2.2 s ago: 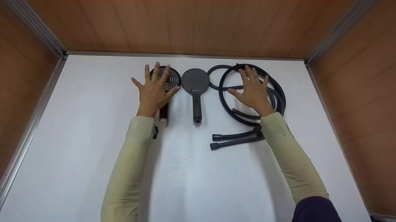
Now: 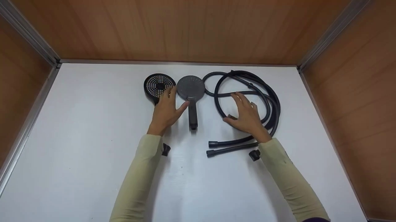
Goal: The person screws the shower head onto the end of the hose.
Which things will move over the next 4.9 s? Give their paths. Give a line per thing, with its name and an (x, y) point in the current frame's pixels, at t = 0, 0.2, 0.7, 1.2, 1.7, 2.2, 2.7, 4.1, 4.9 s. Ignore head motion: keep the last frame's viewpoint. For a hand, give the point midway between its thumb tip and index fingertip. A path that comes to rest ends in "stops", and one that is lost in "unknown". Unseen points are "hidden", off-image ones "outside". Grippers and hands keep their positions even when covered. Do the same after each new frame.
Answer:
grey shower head: (191, 95) (191, 95) (191, 95) (191, 95) (191, 95) (191, 95) (191, 95) (191, 95) (177, 89)

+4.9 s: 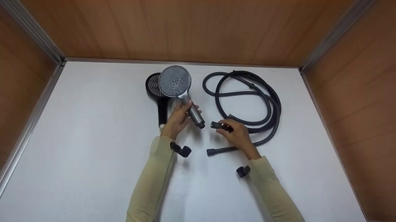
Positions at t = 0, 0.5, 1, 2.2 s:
grey shower head: (178, 88) (170, 89) (167, 93) (155, 96)
left hand: (187, 101) (182, 101) (179, 103) (172, 102)

